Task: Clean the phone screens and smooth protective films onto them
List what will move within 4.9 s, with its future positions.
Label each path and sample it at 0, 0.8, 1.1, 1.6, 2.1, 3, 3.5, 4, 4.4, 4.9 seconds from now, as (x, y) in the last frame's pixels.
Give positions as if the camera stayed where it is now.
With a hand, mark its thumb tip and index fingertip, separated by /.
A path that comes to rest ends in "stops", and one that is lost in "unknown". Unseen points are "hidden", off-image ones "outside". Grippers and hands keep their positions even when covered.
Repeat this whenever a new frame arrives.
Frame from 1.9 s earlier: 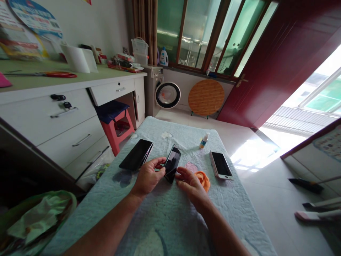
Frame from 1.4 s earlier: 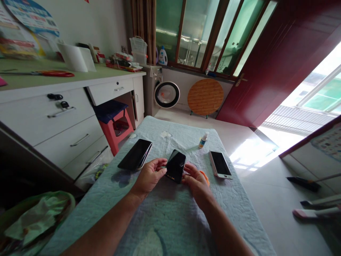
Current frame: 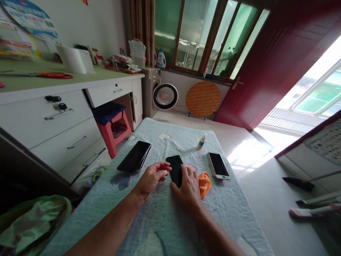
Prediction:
black smartphone: (176, 171) (203, 161) (216, 160) (201, 171) (191, 167) (218, 163) stops
orange cleaning cloth: (204, 184) (204, 184) (204, 184) (204, 184) (201, 192) (201, 190) (201, 190) (201, 190) (198, 191) (197, 190)
left hand: (168, 171)/(170, 165) (167, 169)/(168, 164) (168, 169)/(168, 164) (167, 169)/(168, 164) (167, 169)/(168, 164) (166, 169)/(167, 164) (166, 169)/(167, 164) (167, 169)/(168, 163) (149, 158)/(150, 150) (142, 159)/(135, 149)
right hand: (174, 183)/(180, 165) (200, 171)/(208, 156) (216, 167)/(224, 156) (203, 182)/(208, 165) (197, 183)/(199, 163) (215, 167)/(224, 159) (214, 168)/(223, 160) (215, 167)/(225, 158) (197, 179)/(196, 179) (196, 179)/(195, 182)

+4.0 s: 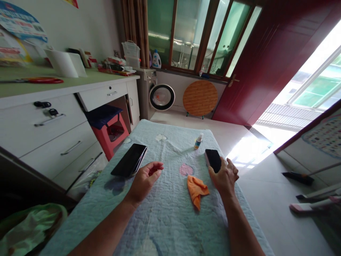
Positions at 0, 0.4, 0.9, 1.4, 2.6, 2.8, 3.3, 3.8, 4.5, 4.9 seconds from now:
black smartphone: (129, 159) (129, 159) (131, 158) (132, 158) (167, 167) (167, 168) (168, 174) (173, 171) stops
orange cleaning cloth: (197, 191) (194, 192) (193, 191) (188, 189) (187, 182) (186, 181) (188, 182) (176, 167) stops
left hand: (162, 171)/(163, 165) (143, 161)/(144, 152) (137, 162)/(129, 152) (137, 163)/(129, 153) (167, 175)/(165, 160) (166, 177)/(166, 164) (162, 191)/(170, 169) (176, 190)/(171, 170) (175, 189)/(168, 173) (174, 188)/(167, 172)
right hand: (212, 166)/(222, 157) (194, 180)/(193, 180) (192, 179)/(191, 182) (186, 179)/(185, 181) (189, 178)/(188, 175) (187, 179)/(187, 178) (185, 177)/(185, 177) (176, 172)/(175, 169) (179, 171)/(174, 168) (178, 173)/(173, 172)

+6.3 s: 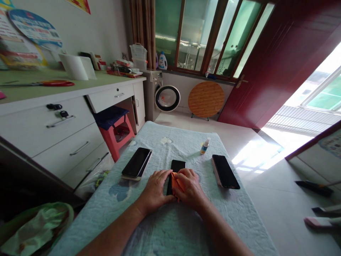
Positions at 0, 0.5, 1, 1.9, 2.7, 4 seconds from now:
orange cleaning cloth: (176, 181) (179, 177) (172, 183) (170, 187) (182, 188) (183, 168)
right hand: (175, 187)/(174, 180) (178, 177)/(178, 175) (176, 186)/(170, 185) (174, 192)/(169, 196) (188, 195)/(181, 197) (184, 170)/(180, 171)

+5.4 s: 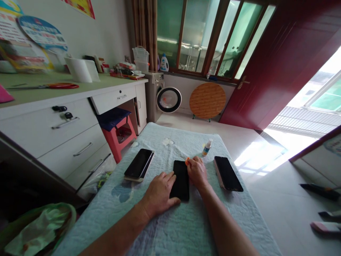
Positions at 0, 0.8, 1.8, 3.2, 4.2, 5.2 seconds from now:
orange cleaning cloth: (188, 163) (173, 169) (177, 161) (185, 164) (188, 162) (189, 177)
right hand: (189, 163)/(186, 165) (175, 171)/(172, 174) (179, 162)/(176, 158) (187, 164)/(184, 164) (190, 163)/(187, 163) (191, 178)/(190, 183)

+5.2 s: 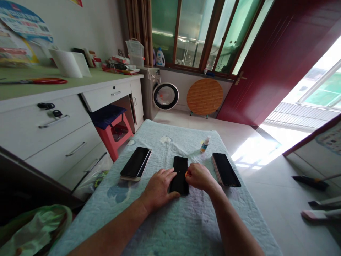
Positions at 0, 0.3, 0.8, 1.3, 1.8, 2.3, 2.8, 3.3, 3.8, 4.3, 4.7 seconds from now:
orange cleaning cloth: (187, 174) (187, 172) (187, 160) (181, 156) (174, 155) (184, 157) (181, 156) (177, 156) (184, 156) (172, 156) (177, 156)
right hand: (190, 176)/(189, 180) (189, 173)/(190, 179) (188, 159)/(186, 162) (181, 158)/(179, 158) (173, 156)/(172, 159) (185, 157)/(184, 159) (182, 156)/(180, 158) (178, 156)/(177, 158) (185, 156)/(184, 159) (173, 157)/(170, 157) (180, 157)/(178, 158)

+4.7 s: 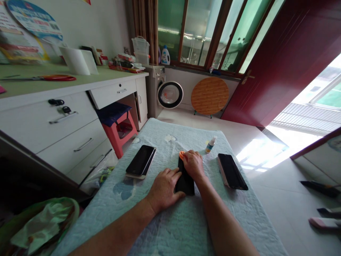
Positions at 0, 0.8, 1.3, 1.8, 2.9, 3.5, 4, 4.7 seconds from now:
orange cleaning cloth: (182, 155) (188, 156) (177, 155) (175, 162) (177, 158) (175, 165) (180, 155) (175, 168)
right hand: (185, 156)/(182, 158) (190, 157)/(188, 158) (178, 157)/(175, 157) (178, 163)/(174, 165) (178, 160)/(176, 161) (178, 164)/(176, 168) (180, 158)/(178, 158) (178, 170)/(175, 173)

